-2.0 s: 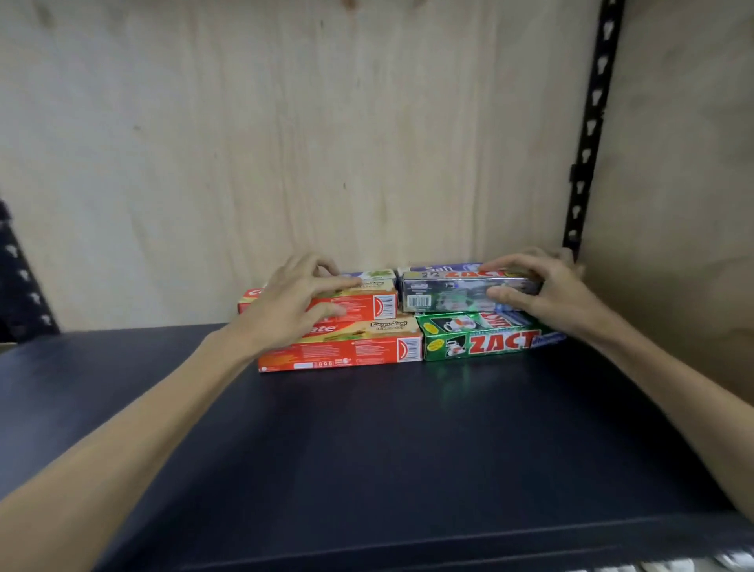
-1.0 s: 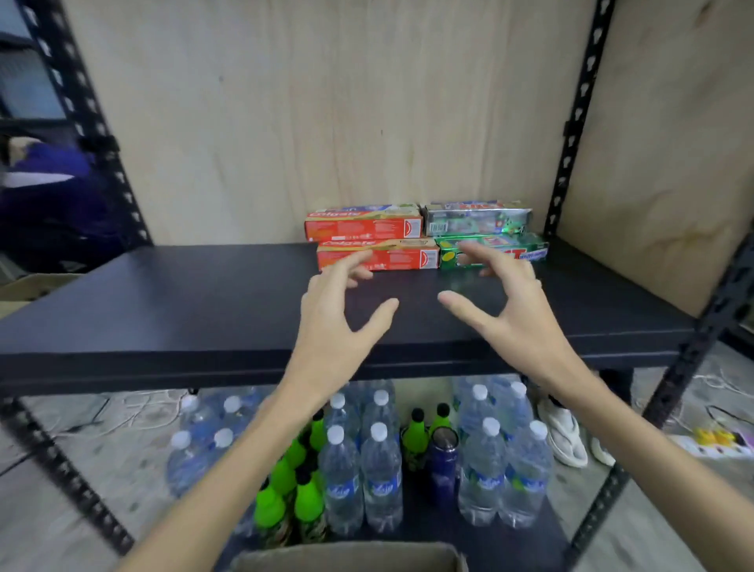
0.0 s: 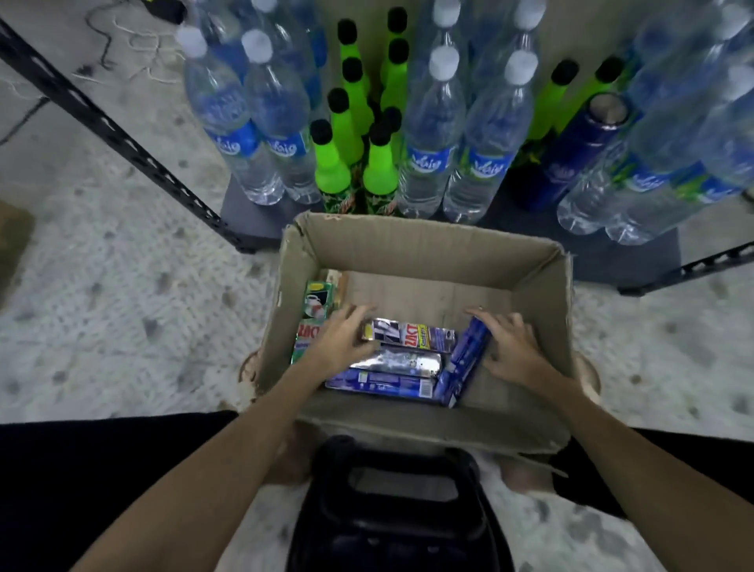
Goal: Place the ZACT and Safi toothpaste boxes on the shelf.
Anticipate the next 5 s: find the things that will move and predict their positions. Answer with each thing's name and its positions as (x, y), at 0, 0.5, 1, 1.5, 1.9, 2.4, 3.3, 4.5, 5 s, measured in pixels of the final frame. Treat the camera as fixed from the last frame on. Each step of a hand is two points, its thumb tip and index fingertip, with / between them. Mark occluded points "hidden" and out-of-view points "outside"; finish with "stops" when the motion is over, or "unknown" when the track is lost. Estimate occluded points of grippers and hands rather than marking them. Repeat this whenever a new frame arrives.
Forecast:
ZACT Smokers toothpaste box: (409, 335) (409, 335) (413, 333) (377, 244) (381, 47) hidden hidden hidden hidden
blue Safi toothpaste box: (463, 360) (463, 360) (464, 358) (465, 294) outside hidden hidden hidden hidden
left hand: (379, 346)/(374, 308) (396, 354)/(393, 316) (393, 343)/(392, 320) (357, 260)/(349, 232) (338, 107)/(331, 3) unknown
right hand: (493, 358)/(467, 310) (504, 346)/(463, 321) (491, 359)/(469, 331) (488, 306)/(490, 264) (721, 190)/outside unknown

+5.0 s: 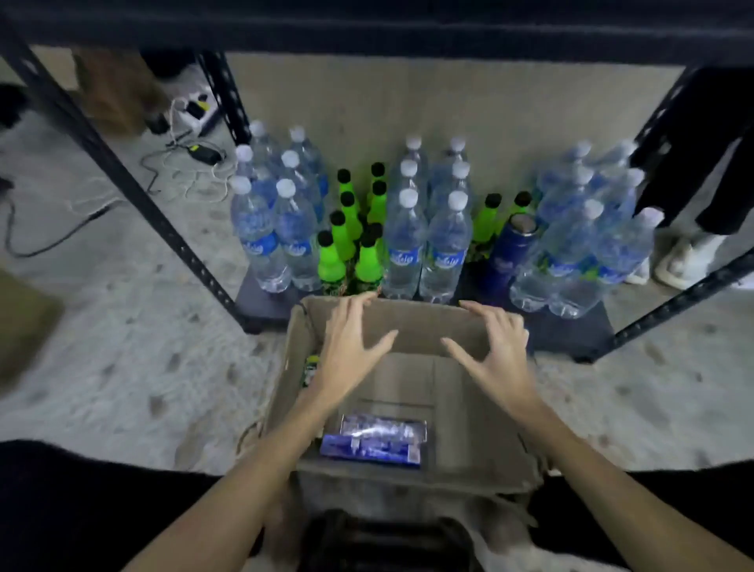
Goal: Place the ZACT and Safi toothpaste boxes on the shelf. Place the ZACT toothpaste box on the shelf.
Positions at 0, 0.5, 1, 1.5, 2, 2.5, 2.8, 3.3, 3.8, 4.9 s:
silver ZACT Smokers toothpaste box: (383, 428) (383, 428) (392, 426) (397, 409) (393, 401) (407, 383) (408, 389) (418, 376) (477, 290) outside
green ZACT Whitening toothpaste box: (311, 372) (311, 372) (311, 372) (311, 372) (311, 372) (312, 389) (319, 389) (346, 381) (367, 313) outside
left hand: (394, 333)/(374, 297) (374, 443)/(351, 405) (379, 449)/(347, 402) (372, 430)/(362, 388) (355, 405)/(350, 375) (346, 418)/(312, 377) (337, 418)/(325, 383) (345, 405)/(330, 370) (356, 335)/(360, 290) outside
right hand: (446, 339)/(464, 305) (411, 457)/(420, 402) (407, 459)/(421, 403) (421, 434)/(433, 395) (416, 423)/(425, 390) (431, 405)/(437, 376) (431, 412)/(437, 382) (439, 403)/(447, 375) (513, 321)/(514, 280) outside

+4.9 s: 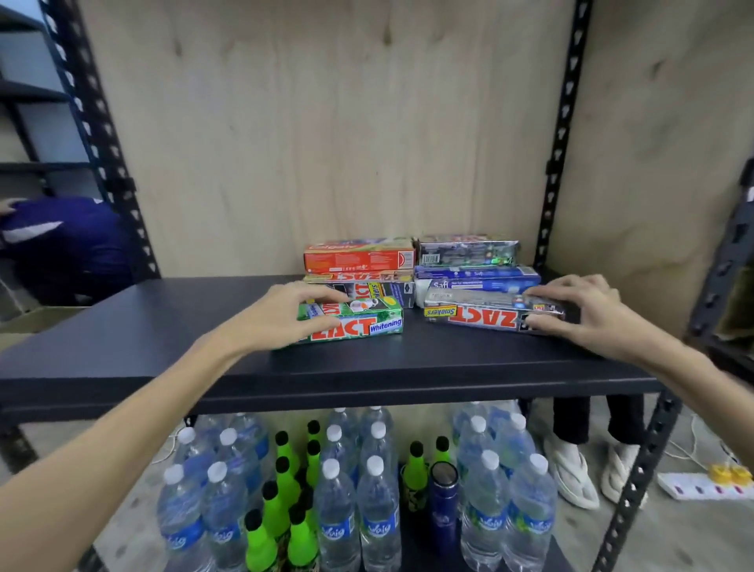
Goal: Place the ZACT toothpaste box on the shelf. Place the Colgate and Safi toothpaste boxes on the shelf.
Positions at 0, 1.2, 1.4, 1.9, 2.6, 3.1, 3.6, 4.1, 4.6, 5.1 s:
silver ZACT Smokers toothpaste box: (492, 313) (481, 297) stops
green ZACT Whitening toothpaste box: (351, 321) (353, 300) stops
red Colgate toothpaste box: outside outside outside outside outside outside outside (290, 363) (349, 323) (349, 318)
blue Safi toothpaste box: outside outside outside outside outside outside outside (513, 368) (515, 314) (510, 318)
left hand: (339, 320)/(350, 299) (370, 430)/(342, 378) (327, 547)/(299, 499) outside outside outside outside/(285, 543) (261, 408)/(275, 345) (322, 338)/(338, 309) (327, 336)/(328, 287)
right hand: (532, 320)/(525, 294) (394, 438)/(431, 376) (353, 563)/(391, 499) outside outside outside outside (590, 378)/(568, 355) (566, 304)/(551, 288) (519, 331)/(522, 291)

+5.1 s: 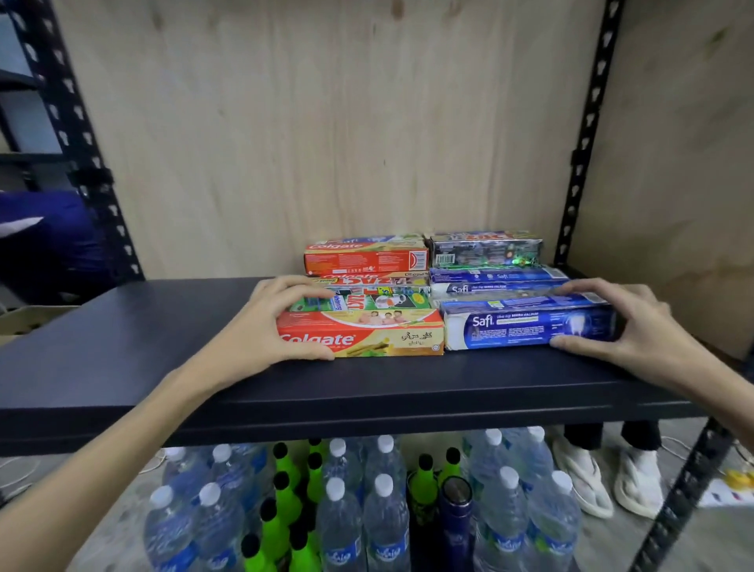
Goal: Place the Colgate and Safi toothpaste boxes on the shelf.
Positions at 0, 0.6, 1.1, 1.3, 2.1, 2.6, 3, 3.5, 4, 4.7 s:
red Colgate toothpaste box: (360, 334) (351, 342) (338, 344) (294, 347) (136, 329) (157, 307) (162, 298) (162, 278) (172, 272) (171, 268)
blue Safi toothpaste box: (527, 322) (531, 313) (551, 315) stops
left hand: (334, 353)/(334, 295) (324, 357)/(324, 303) (302, 353)/(307, 310) (261, 357)/(271, 319) (104, 327)/(118, 300) (114, 295)/(127, 282) (125, 313)/(124, 284) (128, 287)/(118, 265) (134, 281)/(122, 254) (155, 282)/(134, 246)
right hand: (557, 347)/(558, 299) (543, 342)/(558, 287) (408, 358)/(407, 310) (380, 362)/(375, 317) (227, 323)/(229, 292) (231, 313)/(232, 266) (215, 296)/(217, 248) (204, 280)/(203, 230) (214, 278)/(207, 235) (199, 266)/(230, 225)

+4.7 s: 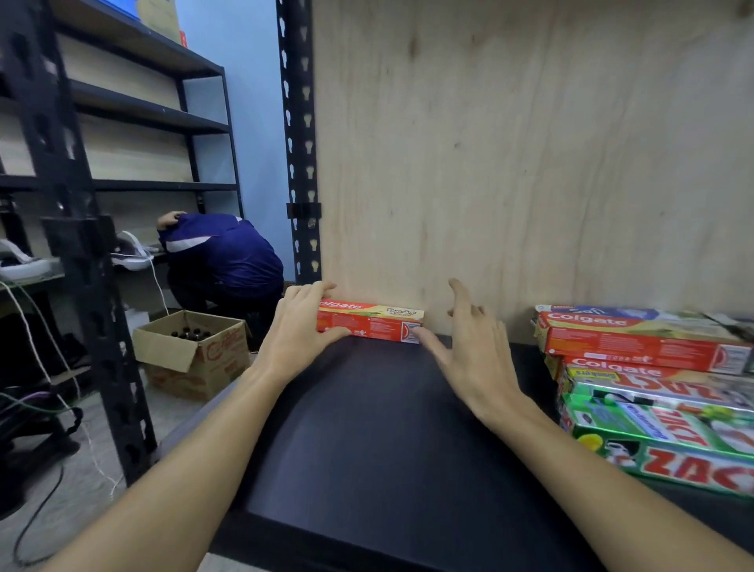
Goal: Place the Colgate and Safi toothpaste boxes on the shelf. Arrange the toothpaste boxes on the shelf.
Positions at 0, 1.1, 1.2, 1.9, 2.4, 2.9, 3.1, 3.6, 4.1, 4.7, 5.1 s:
red Colgate toothpaste box: (642, 339) (611, 341) (594, 334) (371, 360) (353, 335) (357, 335) stops
left hand: (350, 331)/(333, 287) (555, 327)/(543, 305) (535, 324)/(527, 303) (310, 357)/(300, 329) (317, 347)/(295, 309) (322, 345)/(300, 311) (321, 342)/(304, 311) (325, 345)/(298, 306) (390, 360)/(359, 298) (596, 347)/(579, 343) (591, 354)/(568, 360)
right hand: (416, 325)/(454, 278) (692, 354)/(717, 309) (679, 346)/(699, 294) (433, 358)/(428, 322) (402, 352)/(415, 313) (400, 348)/(420, 320) (402, 345)/(425, 333) (406, 343)/(430, 313) (440, 367)/(467, 313) outside outside

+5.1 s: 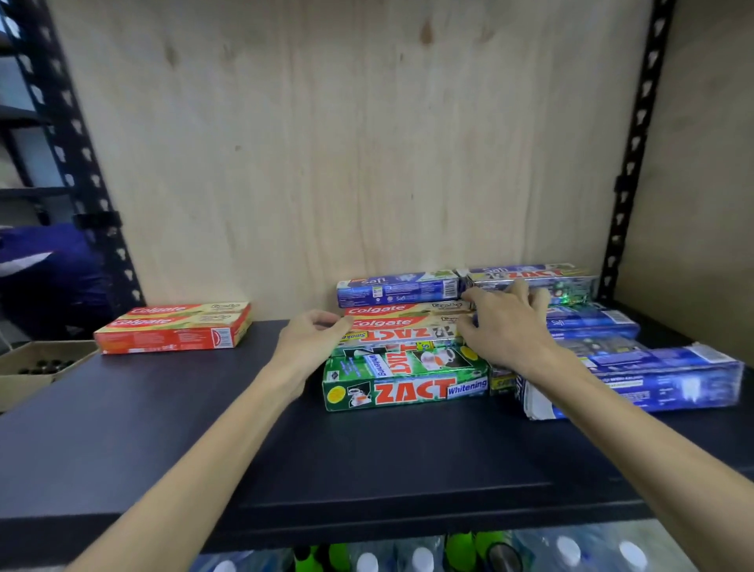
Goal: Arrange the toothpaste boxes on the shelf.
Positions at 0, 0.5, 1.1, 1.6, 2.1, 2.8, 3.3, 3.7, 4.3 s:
red Colgate toothpaste box: (403, 323) (397, 324) (278, 349) (265, 350) (150, 360) (150, 349) stops
left hand: (356, 316)/(345, 323) (339, 322)/(348, 335) (230, 352)/(221, 336) (220, 372)/(203, 344) (121, 369)/(84, 339) (126, 360)/(102, 337) stops
right hand: (466, 309)/(470, 305) (454, 310)/(454, 307) (335, 314)/(335, 309) (302, 346)/(328, 316) (185, 358)/(203, 300) (189, 350)/(234, 298) (194, 348)/(233, 306) (192, 347)/(233, 303) (191, 349)/(237, 302)

